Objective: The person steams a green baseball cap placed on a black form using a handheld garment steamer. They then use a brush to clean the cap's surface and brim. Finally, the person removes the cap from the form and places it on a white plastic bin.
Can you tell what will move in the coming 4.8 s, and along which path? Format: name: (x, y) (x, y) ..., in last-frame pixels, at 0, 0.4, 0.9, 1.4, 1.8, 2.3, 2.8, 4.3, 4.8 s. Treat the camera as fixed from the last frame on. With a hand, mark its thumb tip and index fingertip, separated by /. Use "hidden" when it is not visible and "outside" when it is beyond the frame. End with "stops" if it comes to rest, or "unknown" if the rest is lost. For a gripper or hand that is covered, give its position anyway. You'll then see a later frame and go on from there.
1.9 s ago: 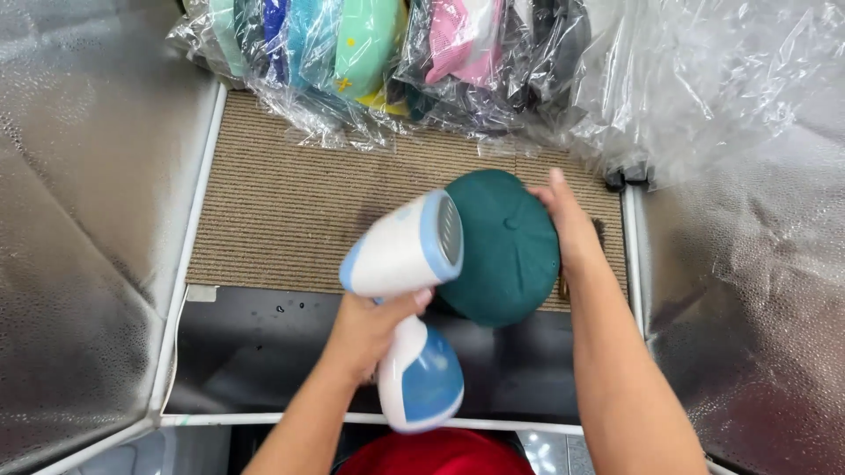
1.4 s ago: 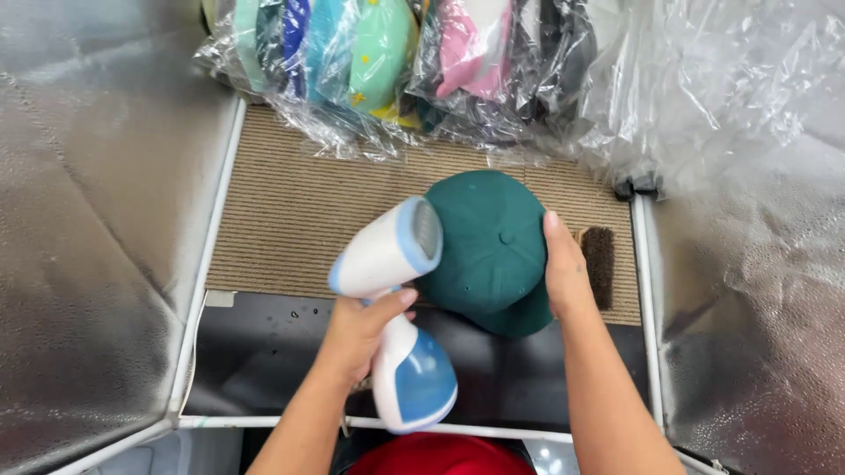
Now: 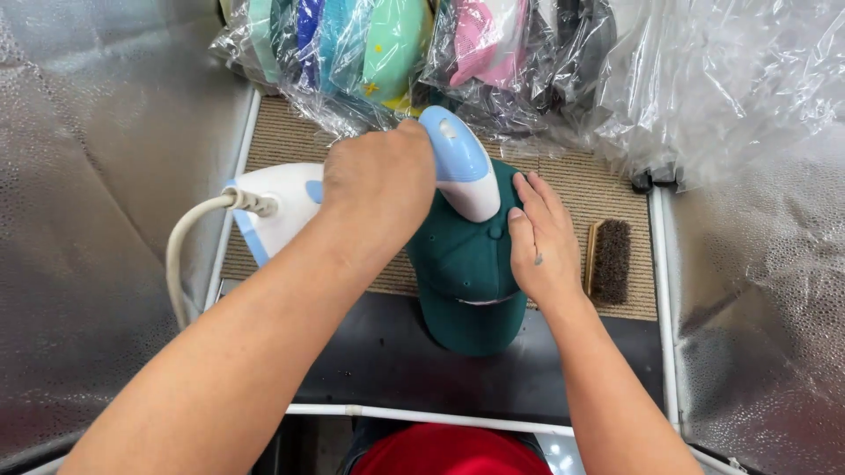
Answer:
white and blue handheld garment steamer: (357, 191) (365, 175) (364, 174) (391, 161) (391, 154) (355, 181) (343, 212) (362, 351) (349, 314)
left hand: (401, 161)/(397, 157) (403, 151)/(407, 158) (399, 153)/(397, 162) (423, 148)/(428, 158) (439, 154)/(431, 146) (382, 141)/(395, 165) (387, 182)/(382, 181) (388, 323)/(380, 322) (377, 289)/(369, 291)
right hand: (516, 211)/(515, 175) (517, 193)/(513, 174) (529, 184)/(517, 168) (534, 184)/(518, 178) (538, 183)/(519, 184) (534, 180)/(520, 187) (538, 184)/(528, 189) (515, 187)/(515, 177) (514, 185)/(516, 175)

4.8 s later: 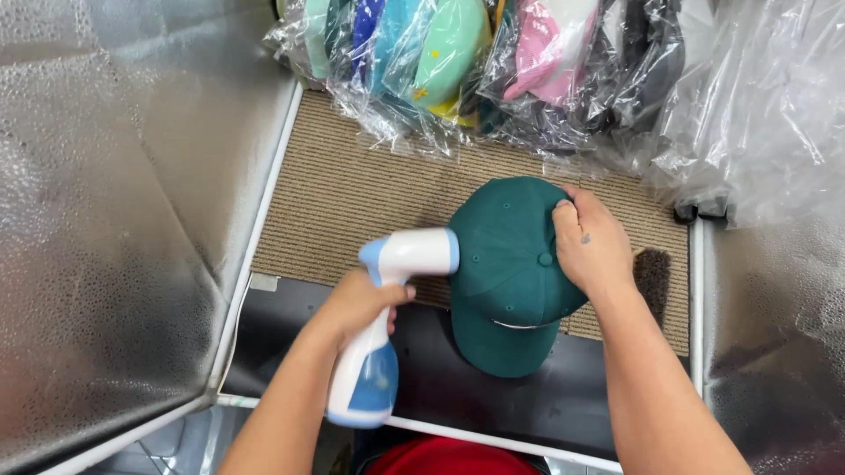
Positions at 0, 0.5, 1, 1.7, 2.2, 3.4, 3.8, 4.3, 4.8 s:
white and blue handheld garment steamer: (379, 317) (371, 278) (374, 227) (391, 197) (420, 174) (403, 196) (408, 181) (389, 209) (380, 249)
left hand: (410, 294)/(399, 294) (404, 261)/(394, 253) (410, 221)/(397, 210) (456, 168)/(447, 162) (475, 161)/(471, 159) (444, 183)/(454, 186) (445, 164)/(452, 176) (444, 197)/(450, 213) (420, 225)/(420, 211)

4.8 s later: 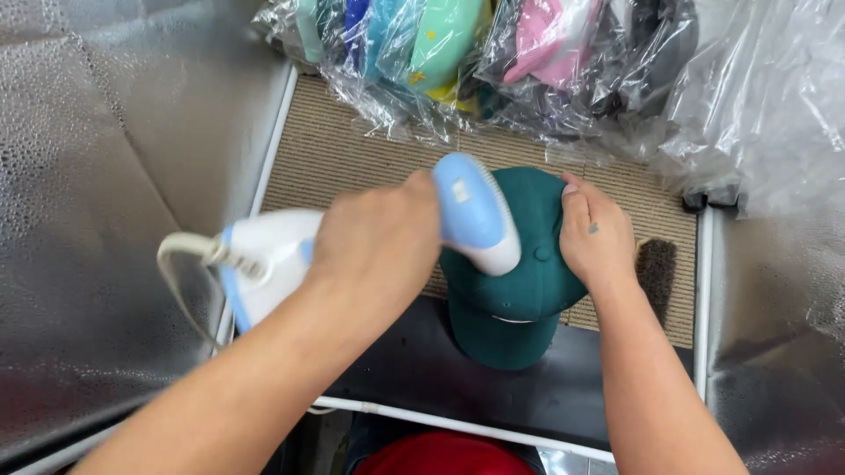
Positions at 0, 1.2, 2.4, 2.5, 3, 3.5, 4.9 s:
white and blue handheld garment steamer: (370, 244) (385, 336) (368, 201) (377, 165) (407, 168) (446, 154) (391, 208)
left hand: (411, 218)/(411, 204) (413, 308)/(399, 306) (410, 201)/(389, 182) (435, 164)/(407, 148) (462, 143)/(464, 156) (489, 141)/(495, 155) (444, 183)/(452, 192)

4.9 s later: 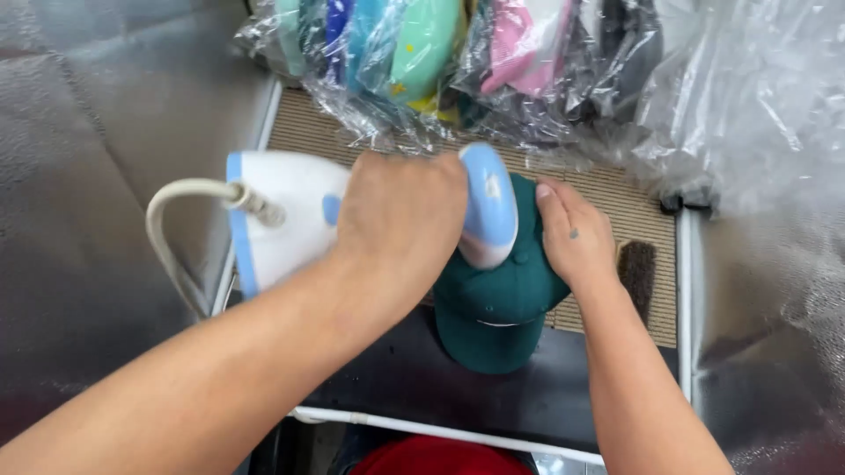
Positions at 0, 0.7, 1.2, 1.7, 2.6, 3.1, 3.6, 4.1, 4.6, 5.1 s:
white and blue handheld garment steamer: (370, 214) (371, 346) (384, 363) (352, 297) (369, 179) (282, 241) (563, 334) (706, 321) (697, 300) (679, 316)
dark green baseball cap: (499, 277) (495, 271) (492, 268) (494, 269) (494, 273) (493, 263) (464, 274) (492, 272) (482, 279) (488, 282)
left hand: (421, 187)/(430, 196) (386, 331)/(346, 307) (407, 340)/(395, 339) (381, 274)/(368, 273) (424, 165)/(425, 176) (352, 212)/(340, 209) (550, 402)/(548, 340) (472, 342)/(406, 309) (400, 320)/(363, 291) (489, 215)/(486, 186)
right hand: (546, 189)/(540, 183) (551, 193)/(546, 185) (552, 188)/(541, 182) (546, 191)/(537, 186) (551, 185)/(535, 185) (567, 187)/(564, 177) (556, 437)/(571, 345) (677, 323)/(707, 286) (666, 320)/(720, 210) (641, 335)/(650, 221)

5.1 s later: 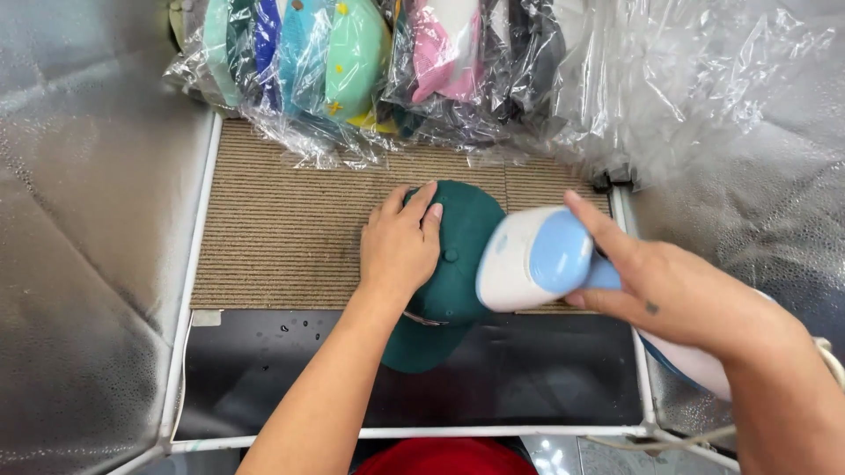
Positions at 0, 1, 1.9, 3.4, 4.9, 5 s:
white and blue handheld garment steamer: (610, 280) (615, 259) (571, 359) (609, 342) (387, 354) (390, 356)
dark green baseball cap: (442, 274) (443, 269) (448, 267) (448, 266) (444, 239) (443, 233)
left hand: (436, 211)/(430, 185) (429, 207)/(425, 182) (424, 199)/(422, 176) (405, 193)/(406, 205) (408, 368)/(380, 312) (418, 359)/(383, 311)
right hand: (580, 302)/(575, 197) (567, 273)/(562, 162) (560, 314)/(587, 277) (589, 324)/(635, 251) (439, 161)/(429, 146) (439, 160)/(429, 144)

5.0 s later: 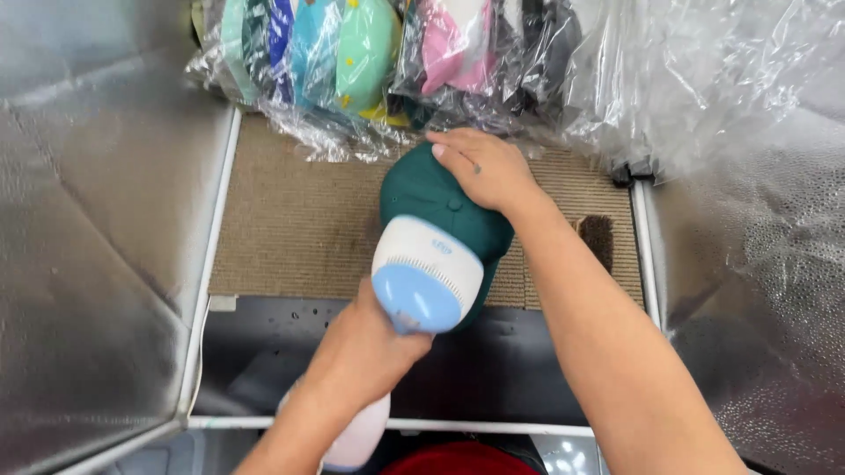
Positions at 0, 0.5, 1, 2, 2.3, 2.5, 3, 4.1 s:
white and blue handheld garment steamer: (392, 336) (386, 341) (431, 378) (353, 316) (347, 322) (330, 280) (322, 275) (341, 346)
left hand: (418, 338)/(387, 294) (417, 331)/(385, 294) (438, 349)/(436, 333) (360, 267)/(360, 295) (366, 282)/(358, 299) (347, 240)/(343, 264) (362, 252)/(347, 240) (379, 333)/(377, 288)

